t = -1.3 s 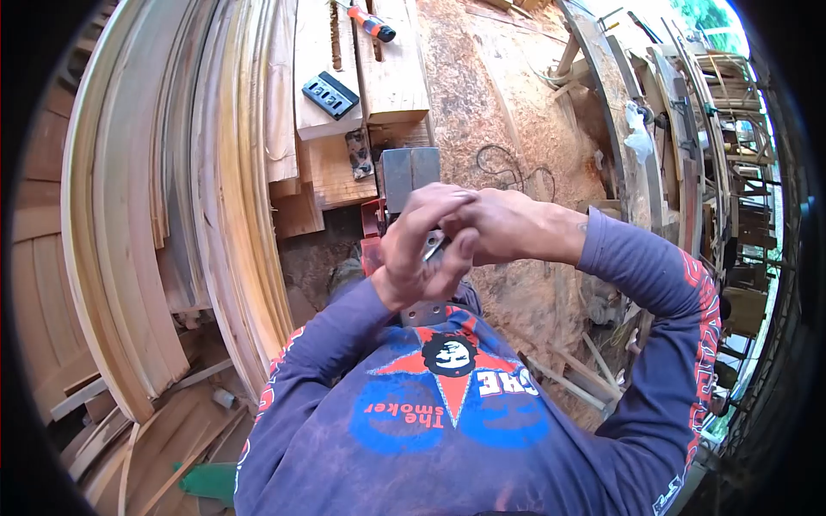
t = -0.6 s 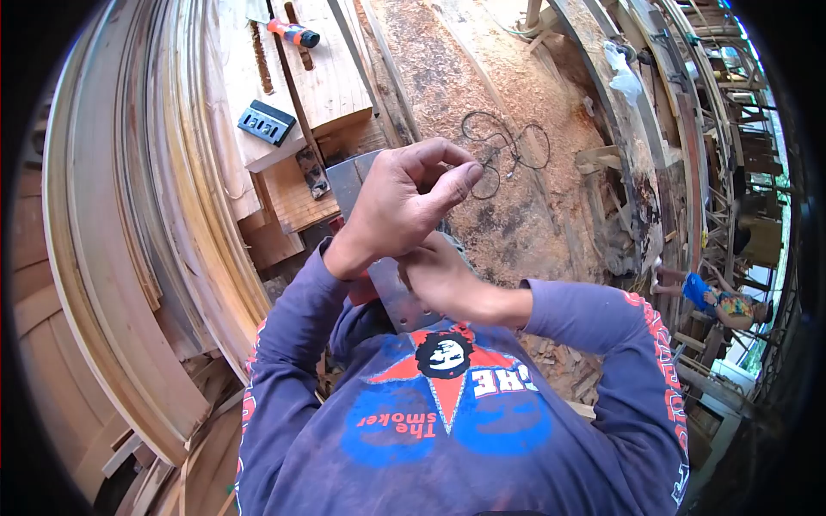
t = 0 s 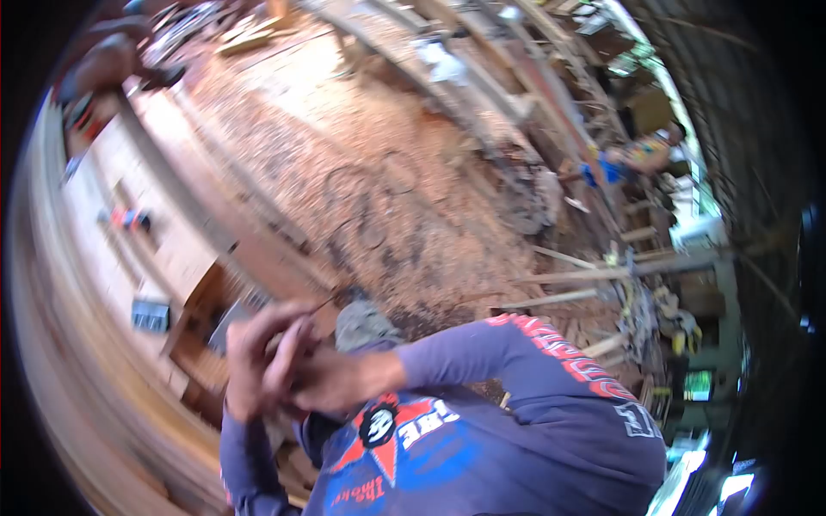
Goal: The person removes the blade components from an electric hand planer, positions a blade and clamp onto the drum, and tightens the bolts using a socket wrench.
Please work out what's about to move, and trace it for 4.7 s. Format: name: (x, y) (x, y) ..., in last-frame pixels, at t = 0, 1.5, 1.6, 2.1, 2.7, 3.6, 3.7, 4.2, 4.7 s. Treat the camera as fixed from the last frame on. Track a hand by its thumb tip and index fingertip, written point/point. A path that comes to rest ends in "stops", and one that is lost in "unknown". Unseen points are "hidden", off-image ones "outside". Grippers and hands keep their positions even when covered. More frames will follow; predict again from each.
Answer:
red electric hand planer: (235, 329) (235, 329) (235, 329) (235, 329) (292, 364) (294, 371) (294, 371) (301, 370) (292, 374)
Y-shaped metal socket wrench: hidden hidden hidden (289, 356) (284, 383) (294, 384) (296, 380) (275, 385) (268, 408)
left hand: (295, 323)/(305, 307) (316, 308)/(329, 298) (311, 304)/(323, 291) (222, 361)/(217, 327) (267, 382)/(242, 372) (283, 372)/(275, 371) (284, 371)/(276, 370) (281, 366)/(238, 359) (277, 374)/(223, 365)
right hand: (290, 399)/(283, 389) (289, 387)/(292, 396) (287, 379)/(278, 373) (295, 380)/(296, 364) (305, 377)/(286, 377) (268, 388)/(279, 365) (279, 384)/(278, 364) (280, 386)/(293, 370) (273, 403)/(294, 378)

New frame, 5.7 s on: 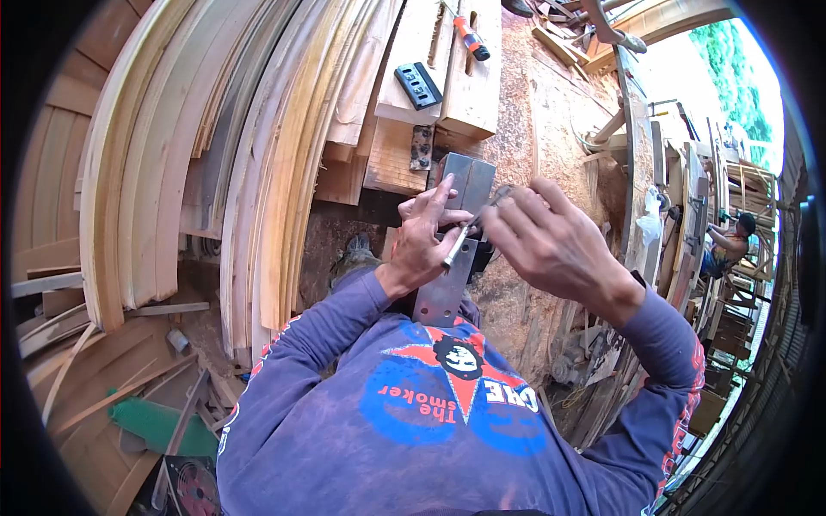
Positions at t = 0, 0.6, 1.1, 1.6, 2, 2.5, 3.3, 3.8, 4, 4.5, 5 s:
red electric hand planer: (452, 245) (454, 248) (476, 185) (476, 185) (476, 185) (476, 185) (476, 185) (476, 185) (452, 242) (451, 237) (446, 242)
Y-shaped metal socket wrench: (467, 232) (474, 233) (461, 229) hidden hidden hidden hidden hidden (473, 231) (459, 240) (472, 251)
left hand: (461, 231)/(449, 173) (457, 233)/(452, 175) (486, 233)/(454, 158) (466, 183)/(485, 156) (512, 201)/(526, 184) (516, 210)/(525, 202) (515, 208)/(518, 205) (507, 220)/(513, 195) (437, 202)/(424, 173) (454, 247)/(429, 199) (451, 250)/(412, 200)
right hand: (493, 244)/(515, 230) (482, 247)/(504, 228) (473, 245)/(482, 230) (459, 247)/(453, 236) (453, 265)/(443, 254) (437, 253)/(427, 241) (444, 233)/(444, 223) (471, 278)/(480, 252) (475, 259)/(480, 248) (484, 245)/(469, 228) (494, 263)/(477, 239)

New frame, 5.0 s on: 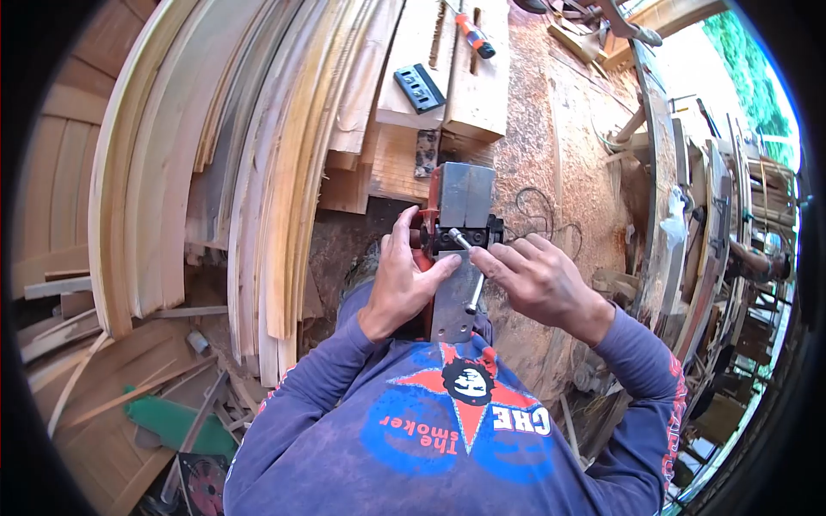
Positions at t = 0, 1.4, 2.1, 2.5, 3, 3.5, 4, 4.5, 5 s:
red electric hand planer: (454, 252) (472, 217) (466, 200) stops
Y-shaped metal socket wrench: (475, 264) (456, 297) (451, 303) (440, 293) (429, 290) (433, 287) stops
left hand: (456, 262)/(416, 209) (471, 316)/(457, 257) (491, 281)/(512, 240) (487, 265)/(506, 233) (474, 261)/(492, 224) (475, 254)/(495, 224) (479, 248)/(500, 227) (479, 250)/(501, 233) (487, 248)/(508, 236)
right hand: (500, 277)/(480, 251) (463, 262)/(477, 260) (446, 261)/(458, 258) (444, 261)/(457, 268) (455, 275)/(458, 267) (452, 281)/(439, 267) (460, 285)/(449, 272) (458, 289)/(453, 276) (465, 291)/(455, 281)

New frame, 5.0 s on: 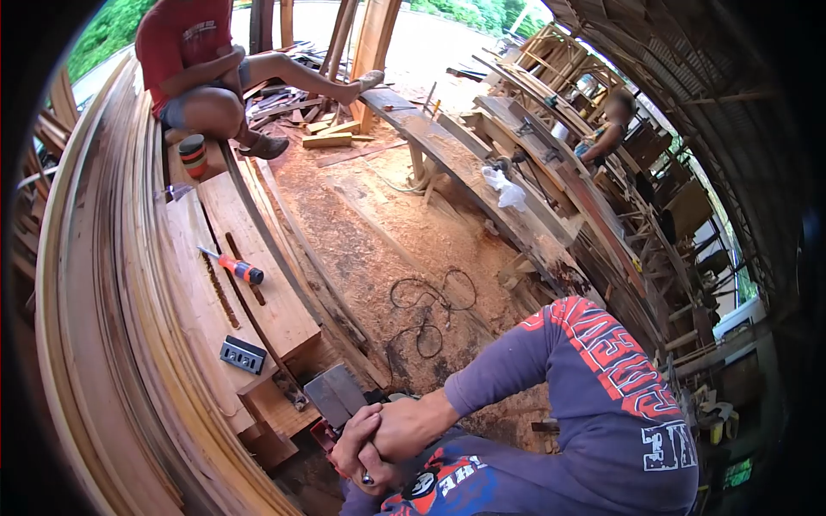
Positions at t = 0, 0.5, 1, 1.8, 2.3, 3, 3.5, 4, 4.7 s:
red electric hand planer: (338, 397) (338, 397) (348, 410) (366, 431) (366, 434) (365, 433) (398, 436) (439, 399) (460, 356)
Y-shaped metal socket wrench: (366, 477) (365, 474) (365, 476) (397, 387) (400, 391) (392, 388) (420, 373) hidden hidden
left hand: (366, 441)/(373, 417) (365, 443)/(365, 414) (377, 445)/(311, 433) (365, 439)/(315, 421) (366, 439)/(316, 419) (341, 447)/(330, 428) (366, 450)/(372, 436) (407, 411)/(422, 399) (442, 365)/(455, 356)
right hand: (392, 456)/(382, 454) (384, 457)/(378, 454) (383, 452)/(384, 448) (379, 396)/(387, 396) (383, 402)/(379, 391) (378, 399)/(372, 394) (406, 381)/(403, 393) (444, 344)/(435, 359) (468, 310)/(464, 322)

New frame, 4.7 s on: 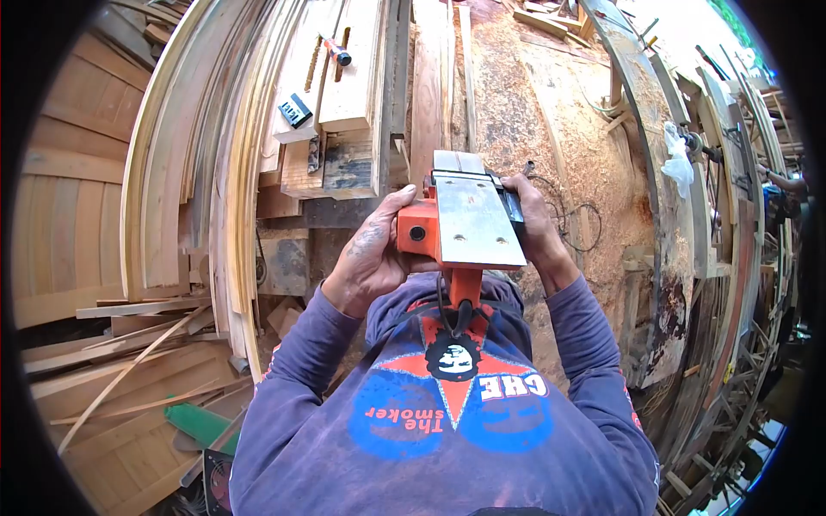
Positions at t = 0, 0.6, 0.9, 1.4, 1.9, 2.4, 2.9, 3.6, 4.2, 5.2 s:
red electric hand planer: (462, 219) (456, 226) (422, 226) (371, 235) (350, 246) (324, 250) (322, 248) (325, 248) (338, 258) (340, 260)
Y-shaped metal socket wrench: hidden (525, 172) (490, 178) (448, 186) (407, 188) (372, 201) (372, 209) (379, 217) (382, 222) (378, 227)
left hand: (403, 186)/(439, 200) (407, 214)/(428, 207) (375, 235)/(388, 191) (326, 252)/(340, 202) (310, 264)/(317, 218) (295, 267)/(305, 224) (291, 257)/(315, 226) (294, 263)/(316, 224) (315, 264)/(330, 250) (319, 262)/(328, 247)
right hand: (505, 179)/(493, 188) (496, 181)/(487, 190) (480, 185)/(469, 194) (431, 192)/(433, 202) (389, 199)/(400, 211) (353, 214)/(370, 218) (350, 215)/(370, 224) (356, 227)/(372, 230) (359, 225)/(376, 231) (358, 227)/(371, 240)

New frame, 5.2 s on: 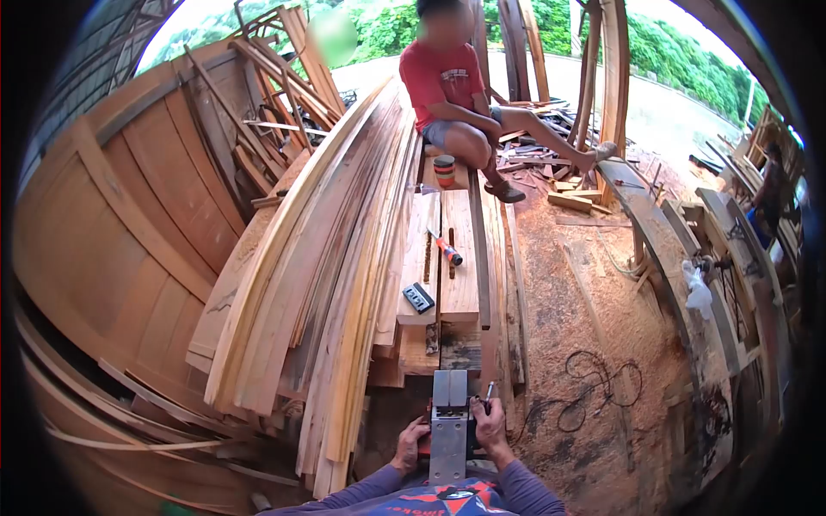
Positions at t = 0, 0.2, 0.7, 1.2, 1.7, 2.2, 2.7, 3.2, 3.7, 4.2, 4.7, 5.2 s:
Y-shaped metal socket wrench: (488, 399) (489, 398) (491, 398) (493, 399) (493, 399) (487, 404) (489, 404) (509, 368) (462, 335) stops
planer blade with slotted metal holder: (416, 299) (416, 299) (416, 299) (416, 299) (416, 299) (416, 299) (416, 299) (416, 298) (411, 300) (410, 297) (432, 377) (439, 404)
left hand: (423, 427)/(428, 416) (426, 429)/(435, 419) (422, 419)/(420, 413) (429, 409)/(427, 401) (402, 353)/(396, 342) (439, 350)/(418, 330) (417, 316)/(403, 300) (432, 314)/(400, 278) (424, 312)/(395, 283) (429, 305)/(392, 281) (454, 389)/(413, 360) (454, 417)/(422, 386)
right hand: (473, 398)/(479, 409) (475, 396)/(480, 408) (474, 400)/(481, 406) (475, 400)/(486, 409) (474, 403)/(487, 414) (472, 405)/(483, 416) (474, 405)/(484, 416) (507, 368)/(500, 381) (456, 323)/(475, 343) (463, 341)/(475, 340) (451, 378)/(451, 374) (459, 390)/(464, 388)

